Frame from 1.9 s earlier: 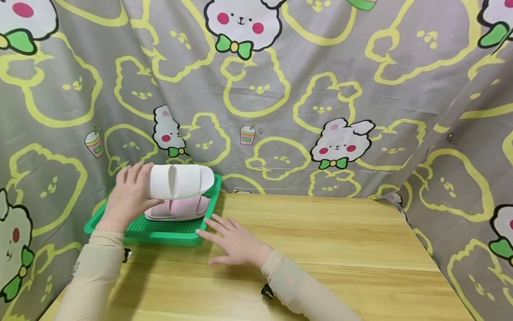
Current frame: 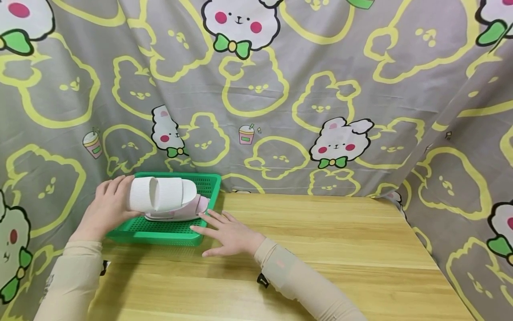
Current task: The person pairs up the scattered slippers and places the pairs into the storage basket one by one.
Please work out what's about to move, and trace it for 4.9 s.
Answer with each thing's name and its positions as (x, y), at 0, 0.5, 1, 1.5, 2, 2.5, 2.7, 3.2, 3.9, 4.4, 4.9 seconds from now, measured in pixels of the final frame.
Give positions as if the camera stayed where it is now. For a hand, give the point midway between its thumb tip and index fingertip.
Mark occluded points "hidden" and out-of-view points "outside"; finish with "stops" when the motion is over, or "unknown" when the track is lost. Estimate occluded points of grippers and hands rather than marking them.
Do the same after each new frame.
white slipper: (156, 193) (156, 200) (159, 205) (162, 209) (165, 213) (168, 214) (169, 214) stops
left hand: (135, 198) (135, 203) (139, 207) (143, 209) (147, 211) (151, 211) (152, 212) (154, 212) (157, 210) (158, 206) (155, 205)

